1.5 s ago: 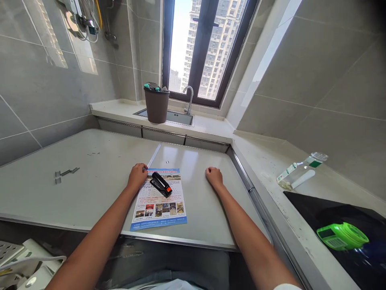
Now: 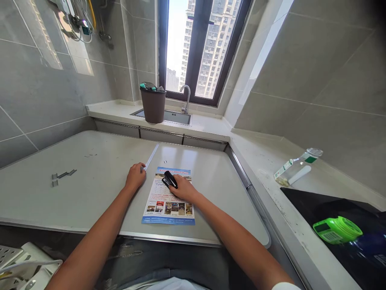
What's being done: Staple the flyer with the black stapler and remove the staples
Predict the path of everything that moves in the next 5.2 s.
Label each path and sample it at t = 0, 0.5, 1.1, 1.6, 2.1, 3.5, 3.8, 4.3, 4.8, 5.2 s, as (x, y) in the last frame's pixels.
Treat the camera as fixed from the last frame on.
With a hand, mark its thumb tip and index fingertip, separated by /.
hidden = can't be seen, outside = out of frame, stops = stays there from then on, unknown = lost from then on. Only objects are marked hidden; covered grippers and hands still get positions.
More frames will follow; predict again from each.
black stapler: (170, 181) (185, 183) (186, 183) (187, 183) (187, 182) (186, 179) (182, 182) (189, 176) (189, 183) (191, 183)
blue and white flyer: (170, 196) (188, 198) stops
left hand: (143, 170)/(146, 167) (170, 184)/(176, 182) (176, 189)/(179, 183) (175, 187)/(177, 183) (175, 187)/(178, 183) (174, 176)/(174, 170) (172, 176)/(175, 176) (170, 171)/(171, 172) (174, 177)/(174, 177) (178, 193)/(177, 191)
right hand: (171, 186)/(171, 183) (187, 187)/(185, 180) (189, 186)/(185, 177) (193, 184)/(196, 184) (193, 184)/(196, 184) (192, 183)/(185, 178) (187, 186)/(179, 184) (194, 179)/(190, 173) (188, 187)/(188, 179) (176, 195)/(172, 193)

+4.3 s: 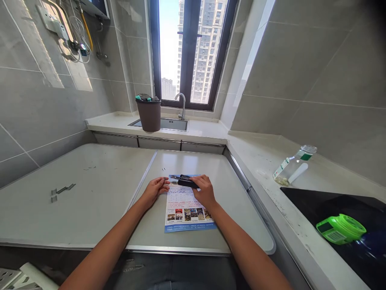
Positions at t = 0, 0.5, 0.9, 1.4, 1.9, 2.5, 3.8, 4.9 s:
black stapler: (188, 182) (187, 189) stops
small shiny staple piece: (163, 169) (163, 169) (163, 169) (163, 169) (163, 169) (163, 169) (171, 180) hidden
left hand: (167, 179)/(169, 179) (171, 185)/(172, 184) (175, 201)/(176, 199) (172, 201)/(176, 200) (172, 190)/(175, 193) (164, 179)/(164, 184) (170, 183)/(172, 181) (172, 185)/(174, 184)
right hand: (192, 186)/(187, 180) (186, 194)/(187, 186) (174, 203)/(170, 202) (175, 201)/(172, 202) (212, 172)/(209, 172) (212, 179)/(213, 175) (201, 182)/(198, 182) (201, 179)/(200, 183)

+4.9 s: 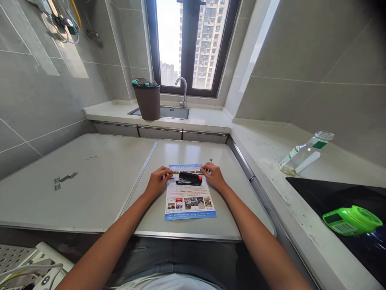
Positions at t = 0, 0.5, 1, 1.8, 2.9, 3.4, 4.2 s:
black stapler: (189, 179) (190, 179) (190, 179) (189, 178) (189, 181) (192, 176) (210, 168)
left hand: (172, 174)/(174, 173) (174, 178)/(175, 177) (175, 179)/(175, 178) (174, 179)/(174, 179) (173, 184)/(175, 181) (172, 177)/(174, 178) (174, 184)/(176, 176)
right hand: (201, 169)/(201, 172) (200, 168)/(202, 175) (197, 170)/(197, 175) (194, 176)/(193, 177) (187, 185)/(184, 177) (191, 177)/(189, 169) (209, 169)/(207, 162)

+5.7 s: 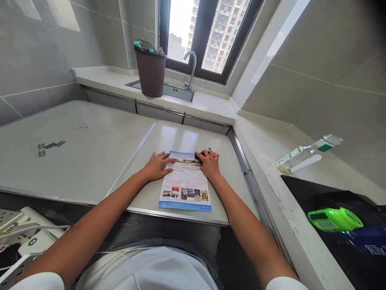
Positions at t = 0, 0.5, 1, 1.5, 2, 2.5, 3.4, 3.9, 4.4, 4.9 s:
black stapler: (205, 157) (210, 151) (202, 169) (211, 169) (211, 169) (211, 169) (159, 160) (162, 159) (160, 158) (151, 158)
blue and white flyer: (186, 180) (185, 180) (203, 181) (213, 183) (206, 175) (160, 172) stops
left hand: (171, 170)/(174, 162) (171, 169)/(174, 161) (168, 162)/(171, 159) (166, 161)/(170, 160) (162, 158)/(168, 158) (145, 149)/(150, 146) (150, 151)/(156, 151) (150, 149)/(154, 151) (148, 145)/(153, 150) (141, 143)/(149, 145)
right hand: (204, 161)/(194, 153) (210, 158)/(209, 146) (205, 175)/(202, 162) (218, 158)/(216, 156) (203, 154)/(202, 148) (161, 150)/(163, 144) (170, 167)/(167, 158) (172, 165)/(174, 161) (169, 165)/(170, 154) (164, 167)/(156, 165)

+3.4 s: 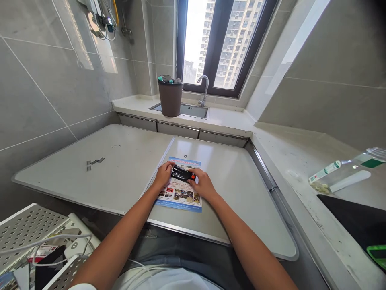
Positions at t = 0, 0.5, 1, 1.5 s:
left hand: (171, 165)/(176, 164) (171, 163)/(175, 164) (169, 159)/(174, 164) (164, 157)/(171, 159)
right hand: (189, 180)/(187, 172) (192, 178)/(194, 175) (189, 178)/(190, 168) (185, 180)/(177, 179)

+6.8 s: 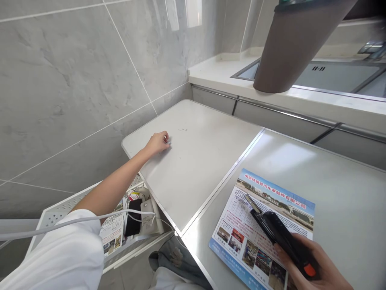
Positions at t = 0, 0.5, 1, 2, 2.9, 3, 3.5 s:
black stapler: hidden (285, 240) (288, 239) (315, 250) stops
long staple strip: (168, 142) hidden hidden (259, 166) (262, 163) stops
long staple strip: (165, 143) hidden hidden (254, 166) (251, 165) (254, 167) (277, 185)

